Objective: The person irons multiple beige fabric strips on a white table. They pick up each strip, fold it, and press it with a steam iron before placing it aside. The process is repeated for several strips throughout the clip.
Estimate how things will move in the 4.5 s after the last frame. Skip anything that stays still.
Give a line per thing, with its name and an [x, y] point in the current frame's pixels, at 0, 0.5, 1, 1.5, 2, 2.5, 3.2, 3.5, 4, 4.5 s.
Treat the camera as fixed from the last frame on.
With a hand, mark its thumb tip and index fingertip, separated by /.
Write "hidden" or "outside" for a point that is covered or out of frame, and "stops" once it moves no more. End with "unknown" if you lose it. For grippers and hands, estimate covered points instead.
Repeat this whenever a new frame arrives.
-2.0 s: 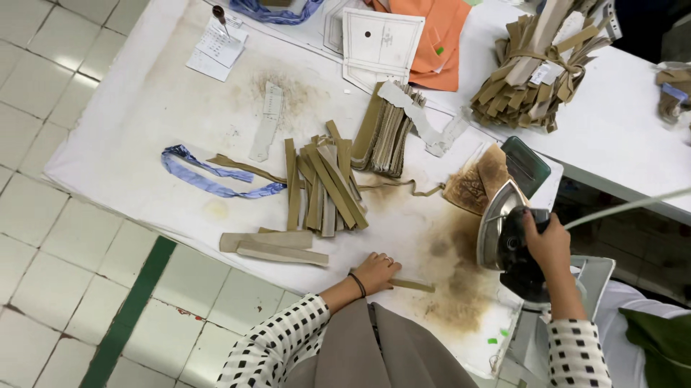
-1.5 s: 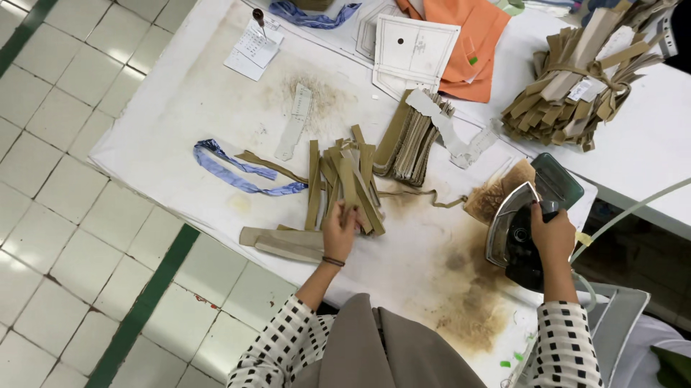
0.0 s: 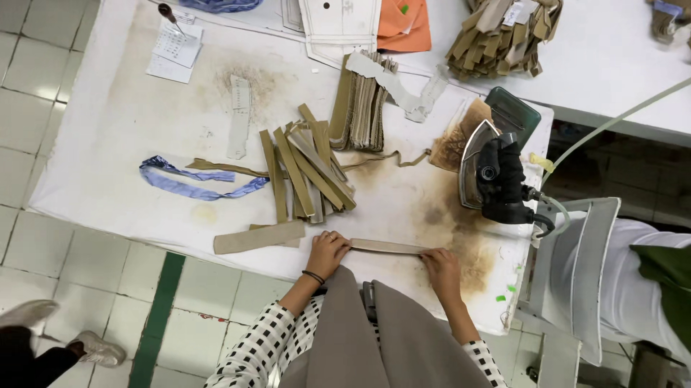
black steam iron: [497, 176] [497, 176] [497, 176] [497, 176] [497, 176] [493, 171] [456, 225] [431, 268] [381, 252] [460, 264]
left hand: [349, 248]/[349, 246] [350, 243]/[347, 246] [351, 244]/[346, 247] [364, 256]/[367, 251] [372, 255]/[382, 245] [372, 256]/[383, 245] [352, 251]/[365, 246] [352, 252]/[364, 246] [300, 244]/[308, 232] [363, 236]/[370, 228]
right hand: [421, 256]/[421, 254] [435, 254]/[437, 253] [436, 254]/[438, 254] [427, 258]/[423, 252] [423, 265]/[424, 251] [508, 152]/[540, 141] [448, 227]/[464, 212] [414, 281]/[425, 262] [355, 263]/[366, 244] [446, 263]/[463, 253]

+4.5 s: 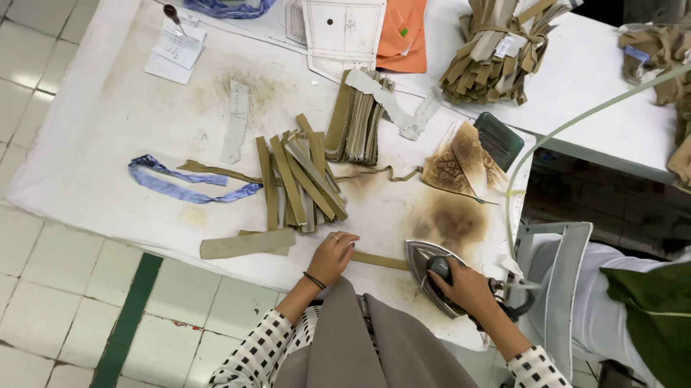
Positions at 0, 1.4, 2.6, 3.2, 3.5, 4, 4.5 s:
black steam iron: [443, 279] [477, 177] [475, 177] [474, 194] [442, 261] [416, 266] [414, 262]
left hand: [350, 246]/[358, 239] [374, 268]/[380, 261] [378, 257]/[380, 252] [378, 258]/[378, 245] [381, 260]/[380, 246] [380, 258]/[379, 246] [321, 251]/[316, 248]
right hand: [430, 277]/[446, 268] [409, 270]/[406, 260] [481, 144]/[491, 153] [474, 170]/[491, 175] [440, 241]/[459, 241] [416, 248]/[430, 254] [414, 243]/[430, 250]

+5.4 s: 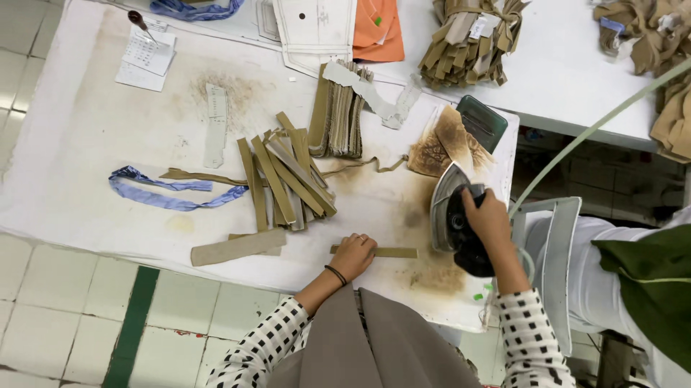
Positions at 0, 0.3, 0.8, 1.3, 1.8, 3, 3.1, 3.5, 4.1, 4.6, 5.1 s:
black steam iron: [460, 218] [469, 164] [465, 165] [467, 163] stops
beige fabric strip: [375, 251] [374, 251] [381, 252] [282, 188] stops
beige fabric strip: [239, 248] [239, 248] [239, 248] [239, 248] [239, 248] [369, 255] [365, 255] [363, 253] stops
left hand: [371, 255]/[374, 248] [372, 255]/[376, 247] [374, 257]/[375, 252] [276, 194]/[256, 182] [233, 255]/[223, 232] [346, 268]/[352, 255] [342, 260]/[349, 252] [342, 255]/[344, 252] [326, 245]/[320, 249] stops
right hand: [465, 190]/[483, 196] [473, 131]/[490, 140] [464, 134]/[480, 138] [440, 143]/[463, 126] [340, 230]/[342, 222] [388, 272]/[392, 257] [379, 275]/[377, 264] [374, 260]/[371, 255] [405, 257]/[409, 259] stops

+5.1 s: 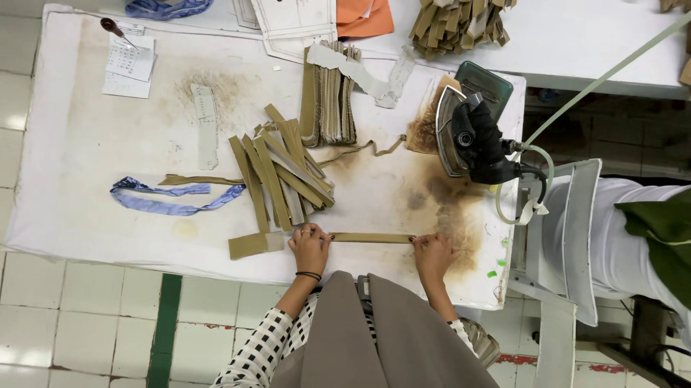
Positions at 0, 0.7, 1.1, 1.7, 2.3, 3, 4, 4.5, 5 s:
black steam iron: [472, 137] [472, 137] [472, 137] [472, 137] [472, 137] [474, 156] [406, 243] [394, 242] [400, 265]
beige fabric strip: [371, 237] [372, 239] [372, 238] [373, 238] [372, 239] [371, 241] [369, 237] [357, 239] [347, 239]
left hand: [329, 238]/[324, 243] [340, 239]/[339, 239] [349, 253]/[358, 238] [358, 249]/[377, 237] [359, 258]/[380, 241] [358, 259]/[376, 243] [332, 252]/[341, 242] [322, 250]/[330, 244] [320, 249]/[328, 244]
right hand: [415, 240]/[419, 245] [410, 243]/[405, 243] [405, 255]/[400, 239] [405, 255]/[403, 241] [404, 240]/[406, 221] [473, 130]/[493, 126] [390, 231]/[410, 228] [379, 231]/[400, 229] [384, 269]/[399, 255]

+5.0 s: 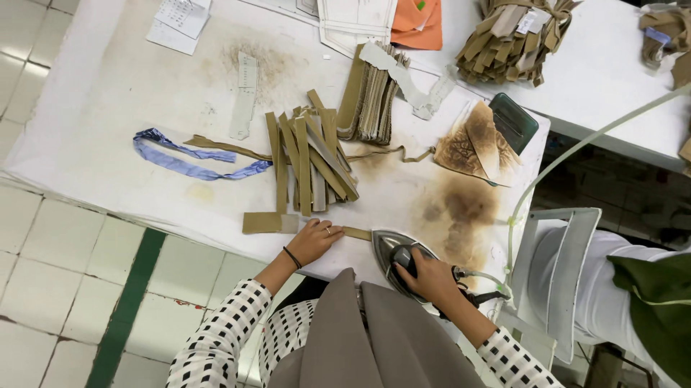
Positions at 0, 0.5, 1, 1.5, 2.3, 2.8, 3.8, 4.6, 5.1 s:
black steam iron: [410, 267] [398, 262] [378, 247] [382, 248] [502, 174] [495, 150] stops
beige fabric strip: [360, 234] [351, 232] hidden hidden [382, 243] [385, 232] [307, 162] stops
beige fabric strip: [270, 223] [270, 223] [270, 223] [270, 223] [270, 223] [270, 223] [277, 225] [325, 254] [384, 248]
left hand: [332, 238]/[341, 234] [329, 236]/[337, 234] [263, 265]/[257, 249] [300, 248]/[296, 261] [376, 248]/[390, 233] [379, 240]/[382, 230] [267, 231]/[263, 227] [296, 237]/[300, 238] [367, 263]/[370, 247]
right hand: [398, 267]/[413, 257] [385, 269]/[397, 254] [363, 254]/[376, 239] [366, 253]/[380, 239] [516, 141]/[536, 148] [494, 134]/[525, 114] [292, 247]/[291, 238] [352, 263]/[350, 263] [406, 263]/[402, 256]

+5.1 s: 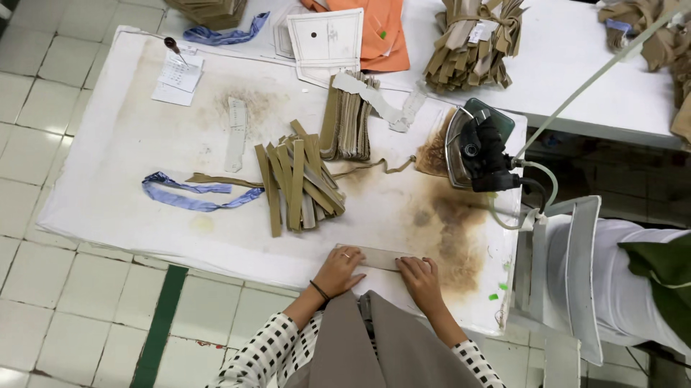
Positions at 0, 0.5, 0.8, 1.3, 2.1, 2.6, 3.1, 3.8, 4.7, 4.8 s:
left hand: [363, 274]/[364, 257] [345, 254]/[350, 251] [340, 250]/[335, 251] [337, 252]/[333, 253] [337, 248]/[334, 252] [350, 251]/[351, 251] [365, 265]/[376, 252] [374, 277]/[388, 256] [372, 275]/[389, 264] [371, 272]/[388, 261]
right hand: [401, 270]/[396, 263] [412, 264]/[410, 262] [417, 262]/[421, 265] [417, 264]/[421, 266] [419, 263]/[422, 267] [417, 261]/[415, 260] [404, 273]/[403, 257] [404, 273]/[408, 258] [469, 122]/[495, 120] [471, 120]/[491, 125]

